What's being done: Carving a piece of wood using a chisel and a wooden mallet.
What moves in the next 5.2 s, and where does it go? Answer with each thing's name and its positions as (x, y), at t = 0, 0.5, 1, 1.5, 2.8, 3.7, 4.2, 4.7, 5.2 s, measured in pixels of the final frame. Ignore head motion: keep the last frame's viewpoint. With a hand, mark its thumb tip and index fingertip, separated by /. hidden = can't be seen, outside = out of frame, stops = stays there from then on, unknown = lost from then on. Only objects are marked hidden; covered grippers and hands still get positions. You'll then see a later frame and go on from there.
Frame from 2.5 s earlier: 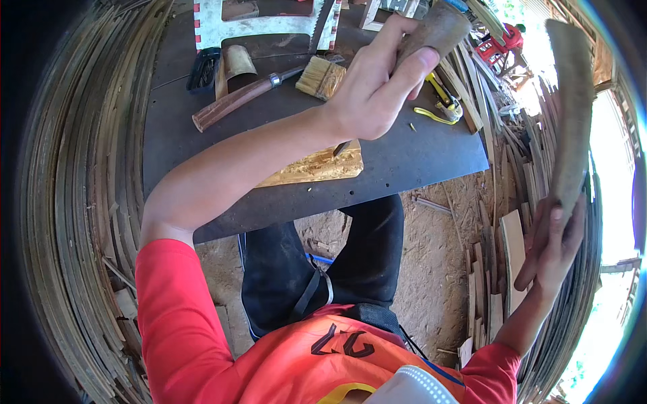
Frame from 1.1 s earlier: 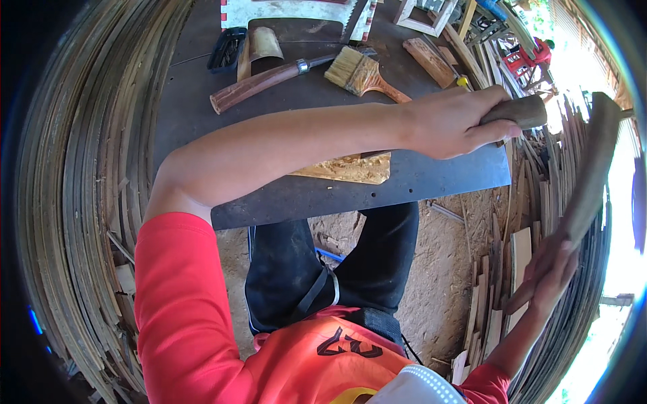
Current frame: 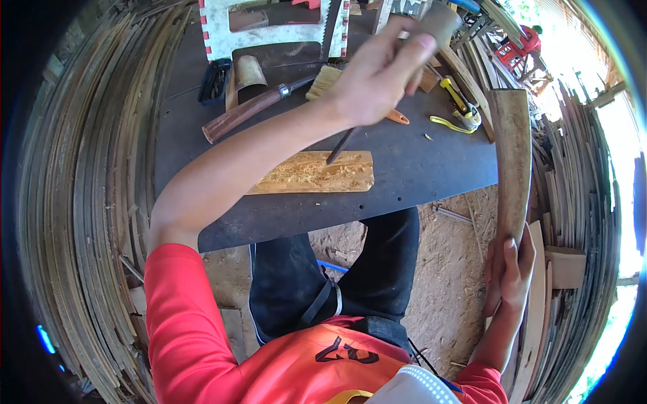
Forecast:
wooden-handled narrow chisel: (402, 66) (113, 127) (126, 146) (313, 152) (305, 128) (341, 92) (367, 82) (350, 79) (350, 81)
long wooden club mallet: (513, 197) (462, 135) (414, 125) (416, 128) (421, 135) (420, 129) (416, 120) (419, 114) (418, 121)
yellowish wood piece being carved: (308, 173) (308, 173) (308, 173) (308, 173) (292, 176) (291, 171) stops
right hand: (511, 235)/(503, 225) (466, 161)/(448, 158) (421, 137)/(408, 138) (421, 136)/(406, 137) (424, 138)/(409, 137) (427, 139)/(410, 139) stops

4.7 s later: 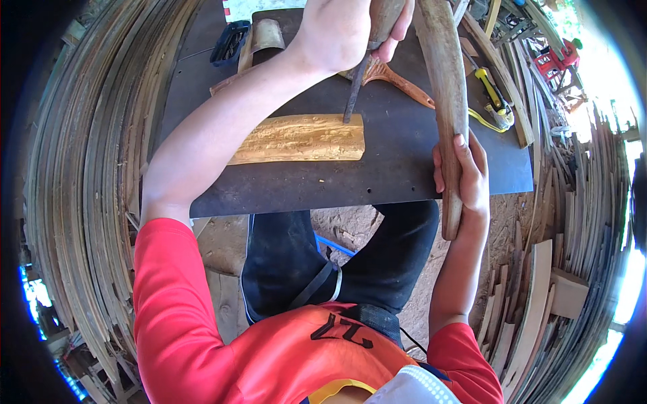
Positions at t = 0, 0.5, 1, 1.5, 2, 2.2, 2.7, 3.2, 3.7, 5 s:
wooden-handled narrow chisel: (372, 42) (371, 44) (400, 44) (427, 37) (418, 32) (433, 31) (429, 36) (427, 40) (432, 35) (367, 14)
long wooden club mallet: (450, 101) (448, 109) (485, 98) hidden (602, 111) hidden hidden (601, 105) hidden (476, 125)
left hand: outside outside outside (450, 5)/(471, 32) outside/(459, 22) outside/(469, 29) outside/(465, 32) outside/(466, 29) outside/(466, 26) outside
right hand: (458, 130)/(441, 130) (457, 128)/(440, 131) (493, 126)/(479, 128) unknown

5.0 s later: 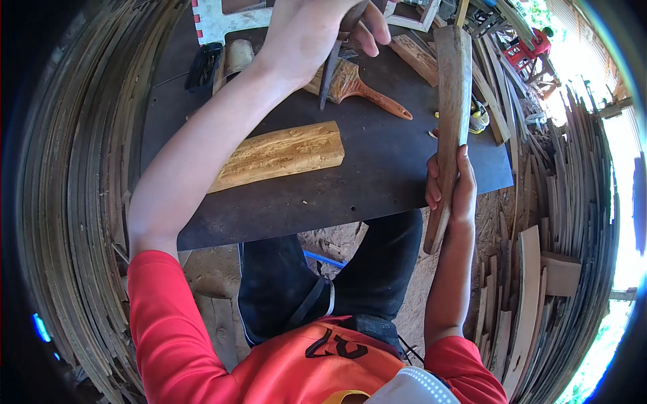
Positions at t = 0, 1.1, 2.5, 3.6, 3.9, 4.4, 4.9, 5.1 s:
wooden-handled narrow chisel: (341, 35) (330, 67) (334, 68) (336, 72) (336, 72) (362, 59) (372, 46) (375, 45)
long wooden club mallet: (452, 131) (453, 131) (455, 134) (455, 134) (456, 134) (448, 125) (569, 42) (591, 57)
left hand: outside outside outside outside outside outside/(413, 10) outside/(416, 19) outside/(429, 26)
right hand: (466, 144)/(434, 134) (469, 144)/(434, 135) (471, 145)/(438, 132) (472, 145)/(437, 132) (472, 144)/(437, 132) (461, 142)/(440, 146) (597, 65)/(579, 51) (611, 94)/(593, 80)

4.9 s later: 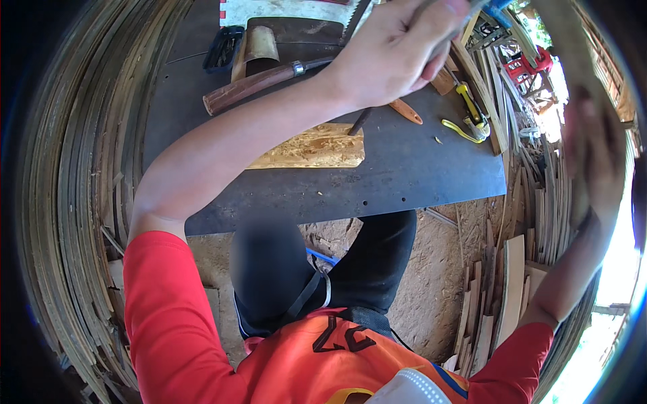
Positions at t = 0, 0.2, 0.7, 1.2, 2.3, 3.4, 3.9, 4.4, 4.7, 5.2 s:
wooden-handled narrow chisel: (417, 56) (422, 56) (413, 67) (410, 74) (358, 44) (353, 48) (397, 68) (411, 53) (399, 58) (350, 26)
long wooden club mallet: (578, 76) (596, 91) (623, 147) (585, 116) (454, 134) (449, 137) (452, 125) (568, 96) (559, 102) (459, 107)
left hand: outside/(457, 39) (466, 6)/(468, 48) (462, 6)/(465, 46) outside/(453, 45) outside outside outside/(450, 17) outside/(433, 30) outside/(432, 25) outside
right hand: (600, 99)/(586, 84) (609, 125)/(594, 110) (623, 142)/(601, 126) (591, 131)/(568, 134) (461, 154)/(437, 154) (460, 155)/(436, 155) (463, 151)/(445, 154) (583, 110)/(577, 90) (576, 117)/(577, 104) (462, 140)/(444, 145)

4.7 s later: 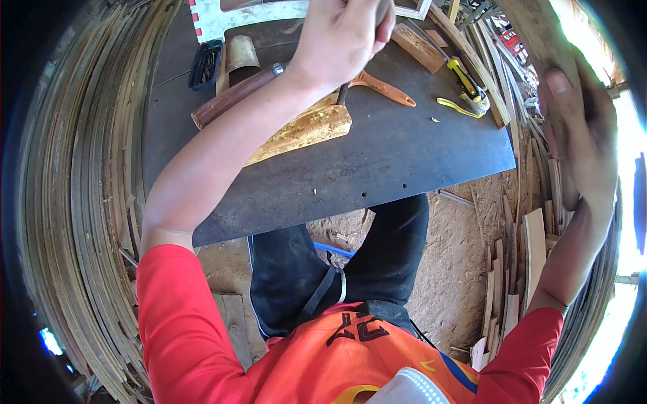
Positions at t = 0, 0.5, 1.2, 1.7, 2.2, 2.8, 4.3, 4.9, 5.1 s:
wooden-handled narrow chisel: (364, 42) (312, 21) (307, 36) (315, 37) (322, 42) hidden (358, 27) (348, 30) (333, 27)
long wooden club mallet: (551, 61) (446, 82) (430, 102) (432, 104) (434, 105) (430, 105) (597, 73) (596, 75) (546, 40)
left hand: outside/(392, 1) outside outside outside outside unknown
right hand: (571, 74)/(570, 61) (454, 116)/(437, 125) (440, 123)/(420, 129) (441, 124)/(421, 130) (443, 124)/(423, 130) (442, 121)/(420, 127) (571, 58)/(555, 52) unknown

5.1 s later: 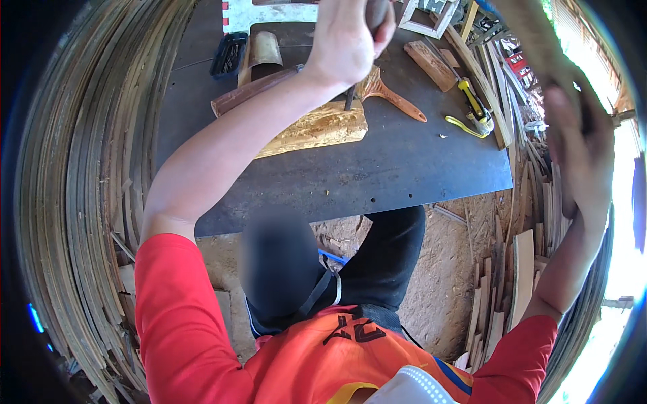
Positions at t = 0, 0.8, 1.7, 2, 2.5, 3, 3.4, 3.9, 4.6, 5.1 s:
wooden-handled narrow chisel: (368, 40) (392, 16) (320, 32) (333, 39) (350, 43) (388, 42) (381, 39) (371, 30) (371, 21) (346, 23)
long wooden club mallet: (554, 76) (514, 104) (432, 120) (433, 120) (432, 121) (591, 108) (521, 53) (550, 60) (459, 106) (433, 118)
left hand: outside/(400, 2) outside/(410, 13) outside outside outside/(380, 5) outside/(402, 29) outside/(399, 23) outside/(393, 18) outside/(390, 14) outside
right hand: (563, 85)/(559, 69) (515, 135)/(503, 141) (443, 141)/(424, 148) (442, 142)/(424, 149) (442, 142)/(422, 147) (583, 107)/(565, 90) (536, 85)/(538, 56) (550, 62)/(540, 43) (466, 132)/(440, 131) (445, 131)/(418, 137)

